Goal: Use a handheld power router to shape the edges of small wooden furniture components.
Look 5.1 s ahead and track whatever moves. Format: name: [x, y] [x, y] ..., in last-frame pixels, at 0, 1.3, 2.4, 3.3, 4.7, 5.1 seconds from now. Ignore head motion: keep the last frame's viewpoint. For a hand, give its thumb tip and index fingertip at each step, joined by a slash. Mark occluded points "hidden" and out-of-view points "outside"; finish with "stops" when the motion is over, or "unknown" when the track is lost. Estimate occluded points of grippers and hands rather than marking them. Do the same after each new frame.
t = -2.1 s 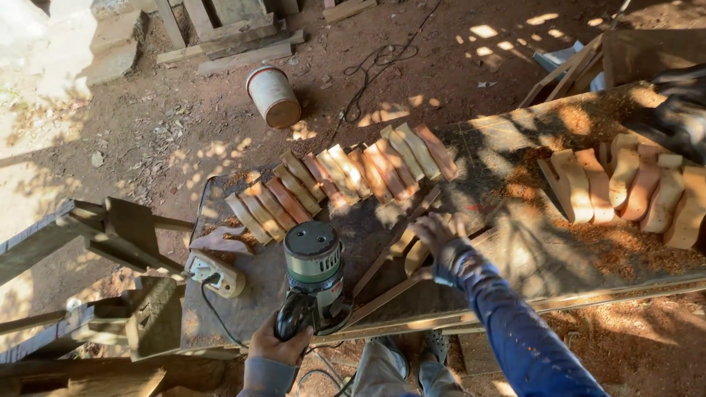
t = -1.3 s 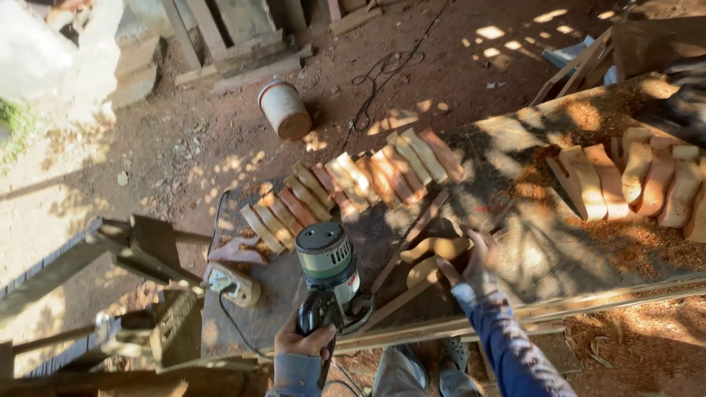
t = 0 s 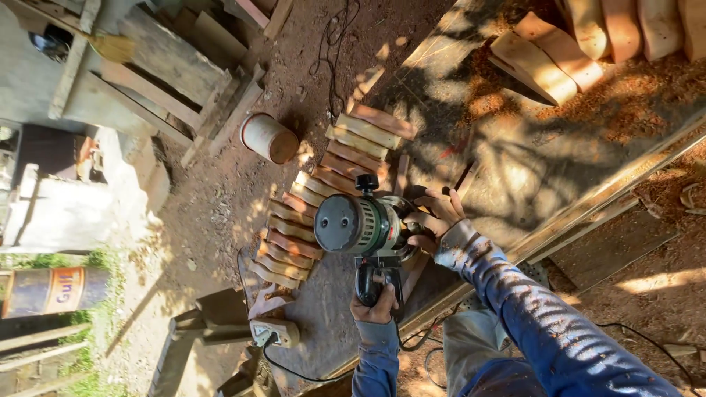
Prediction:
green and silver power router: [362, 228] [347, 242] [352, 240] [368, 221] [394, 198] [399, 195]
curved yellowish slotted wooden piece: [417, 218] [421, 230] [423, 229] [448, 219] [459, 212] [464, 212]
left hand: [389, 288]/[380, 281] [375, 302]/[366, 293] [384, 300]/[374, 290] [389, 287]/[382, 277] [404, 263]/[401, 259] [409, 263]/[404, 255]
right hand: [408, 240]/[409, 220] [409, 252]/[408, 228] [411, 248]/[411, 227] [433, 235]/[433, 224] [453, 215]/[455, 201] [458, 213]/[459, 204]

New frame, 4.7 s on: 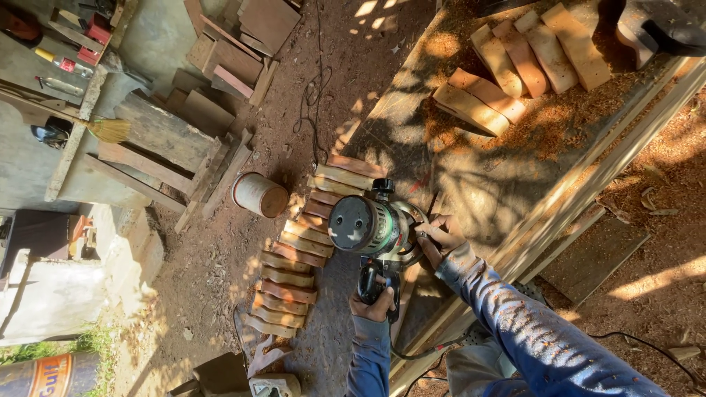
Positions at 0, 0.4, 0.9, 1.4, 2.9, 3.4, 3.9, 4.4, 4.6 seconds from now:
green and silver power router: [372, 228] [375, 225] [377, 222] [379, 221] [378, 226] [369, 236] [360, 240] [350, 251] [350, 257]
left hand: [389, 288]/[386, 284] [393, 287]/[387, 281] [390, 286]/[385, 277] [391, 286]/[386, 276] [391, 289]/[385, 279] [385, 297]/[378, 287] [379, 301]/[372, 290] [366, 321]/[369, 301] [368, 324]/[368, 306]
right hand: [422, 235]/[422, 222] [425, 233]/[426, 225] [429, 234]/[426, 227] [434, 233]/[431, 226] [433, 236]/[432, 235] [421, 242]/[423, 249] [414, 247]/[406, 235] [407, 255]/[399, 236] [406, 257]/[397, 238]

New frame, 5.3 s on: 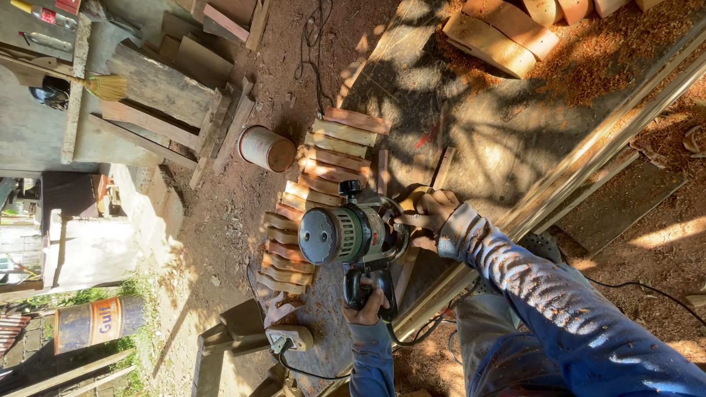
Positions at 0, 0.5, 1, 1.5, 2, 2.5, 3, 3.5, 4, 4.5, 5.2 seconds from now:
green and silver power router: [345, 235] [343, 238] [343, 237] [338, 242] [322, 306] [318, 285] [319, 281] [319, 281] [319, 279] [327, 276] [330, 272]
curved yellowish slotted wooden piece: [410, 204] [410, 205] [408, 206] [402, 235] [406, 239] [423, 223] [410, 244] [442, 242] [436, 241] [423, 254] [421, 253]
left hand: [378, 294]/[368, 282] [379, 294]/[368, 284] [378, 293]/[367, 283] [364, 298]/[355, 290] [332, 359]/[325, 351] [317, 313]/[299, 292] [308, 302]/[295, 278] [308, 299]/[298, 278] [307, 298]/[300, 283] [315, 294]/[306, 279] [317, 291]/[309, 274]
right hand: [412, 241]/[399, 216] [410, 241]/[395, 215] [408, 232]/[402, 217] [413, 247]/[405, 208] [422, 249]/[407, 205] [421, 228]/[412, 179] [395, 258]/[411, 226] [452, 261]/[458, 247] [437, 268]/[449, 246] [422, 291]/[435, 268] [423, 298]/[432, 270]

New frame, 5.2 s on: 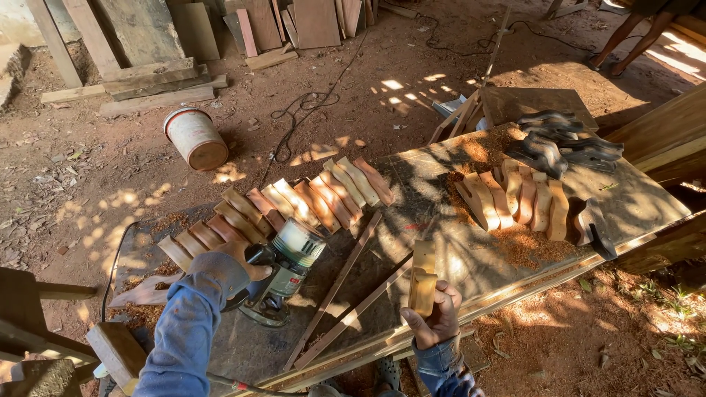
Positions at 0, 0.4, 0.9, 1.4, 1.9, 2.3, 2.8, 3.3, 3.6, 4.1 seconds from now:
curved yellowish slotted wooden piece: [424, 278] [426, 277] [427, 278] [420, 300] [421, 294] [425, 287] [423, 286] [410, 296] [413, 300] [395, 292]
right hand: [404, 312]/[420, 295] [404, 312]/[420, 292] [406, 308]/[422, 294] [404, 308]/[416, 305] [402, 309]/[416, 305] [397, 314]/[425, 306] [394, 315]/[417, 302] [416, 321]/[416, 296] [427, 318]/[420, 299] [406, 293]/[407, 278]

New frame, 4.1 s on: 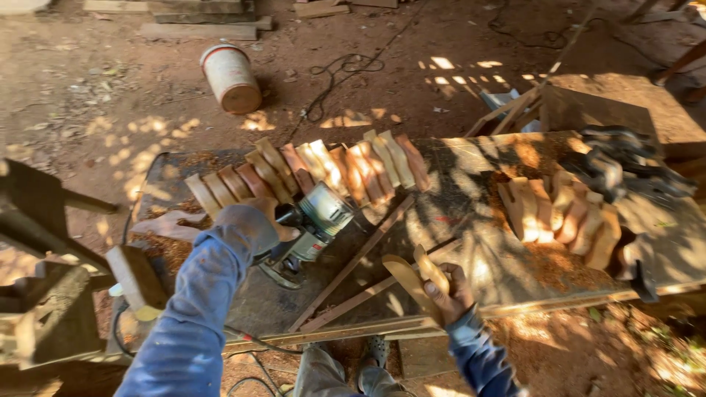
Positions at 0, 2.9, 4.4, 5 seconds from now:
green and silver power router: [311, 229] [318, 231] [336, 226] [290, 246]
curved yellowish slotted wooden piece: [419, 281] [404, 246] [402, 248] [379, 265]
left hand: [292, 237]/[276, 226] [317, 299]/[314, 286] [335, 294]/[327, 277] [284, 306]/[271, 294]
right hand: [432, 286]/[434, 270] [381, 267]/[373, 252] [372, 268]/[380, 245] [373, 295]/[375, 246]

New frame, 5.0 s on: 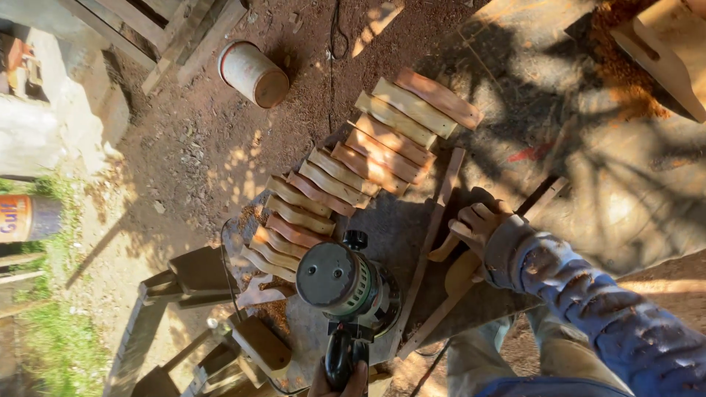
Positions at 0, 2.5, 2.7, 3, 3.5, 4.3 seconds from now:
green and silver power router: [346, 289] [343, 260] [341, 259] [352, 252] [368, 261] [383, 239]
curved yellowish slotted wooden piece: [458, 262] [468, 77] stops
curved tan slotted wooden piece: [665, 61] [542, 126] [452, 185] [449, 256] [449, 269] [458, 266]
left hand: [358, 369]/[348, 349] [361, 330]/[348, 312] [358, 327]/[345, 308] [377, 324]/[359, 297] [413, 326]/[397, 315] [412, 315]/[404, 308]
right hand: [478, 282]/[453, 224] [545, 107]/[541, 94] [463, 193]/[461, 171] [453, 262]/[456, 246] [445, 282]/[460, 233] [449, 262]/[447, 250]

